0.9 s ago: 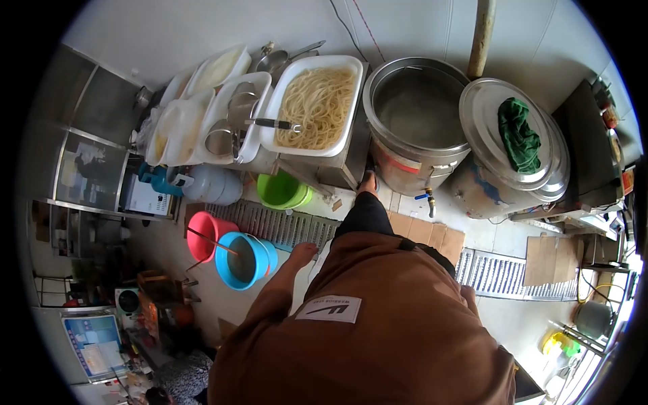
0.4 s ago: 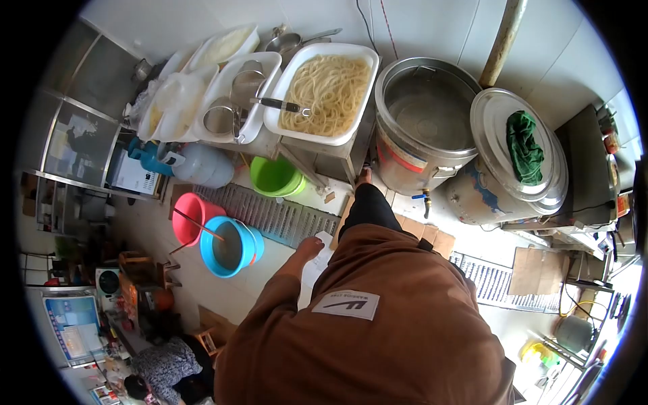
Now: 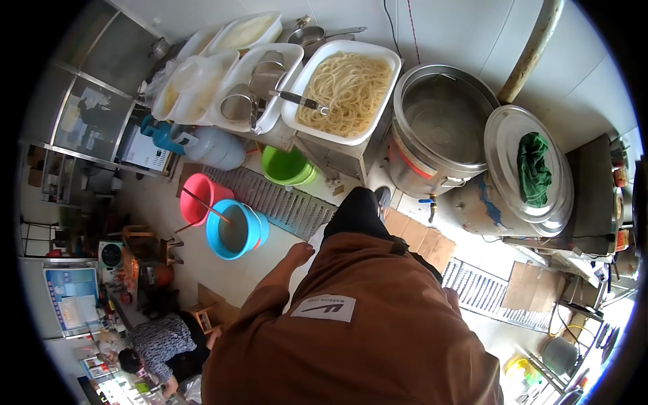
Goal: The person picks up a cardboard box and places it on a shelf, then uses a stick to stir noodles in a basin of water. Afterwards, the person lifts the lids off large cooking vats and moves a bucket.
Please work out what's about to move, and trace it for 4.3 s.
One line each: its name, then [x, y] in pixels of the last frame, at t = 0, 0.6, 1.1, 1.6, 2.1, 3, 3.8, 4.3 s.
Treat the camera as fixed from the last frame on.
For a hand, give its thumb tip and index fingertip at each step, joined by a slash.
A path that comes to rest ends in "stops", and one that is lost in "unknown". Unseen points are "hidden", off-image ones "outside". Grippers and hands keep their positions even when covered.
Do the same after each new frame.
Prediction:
round metal vat lid: [523, 163] [523, 163] [523, 163] [523, 163] [523, 163] [525, 157] [456, 109] [457, 110]
green cloth: [534, 169] [534, 169] [534, 169] [534, 169] [534, 169] [534, 158] [454, 108] [457, 110]
left hand: [314, 251]/[311, 250] [290, 218]/[291, 222] [277, 218]/[278, 220] [278, 236]/[274, 236] [280, 217]/[279, 219] [282, 241]/[282, 243] [316, 248]/[318, 254] [319, 305]/[316, 306]
right hand: [444, 289]/[441, 290] [429, 246]/[426, 246] [429, 271]/[432, 269] [424, 220]/[422, 223] [420, 271]/[422, 270] [533, 162]/[539, 161] [454, 105]/[467, 98] [509, 60]/[510, 55]

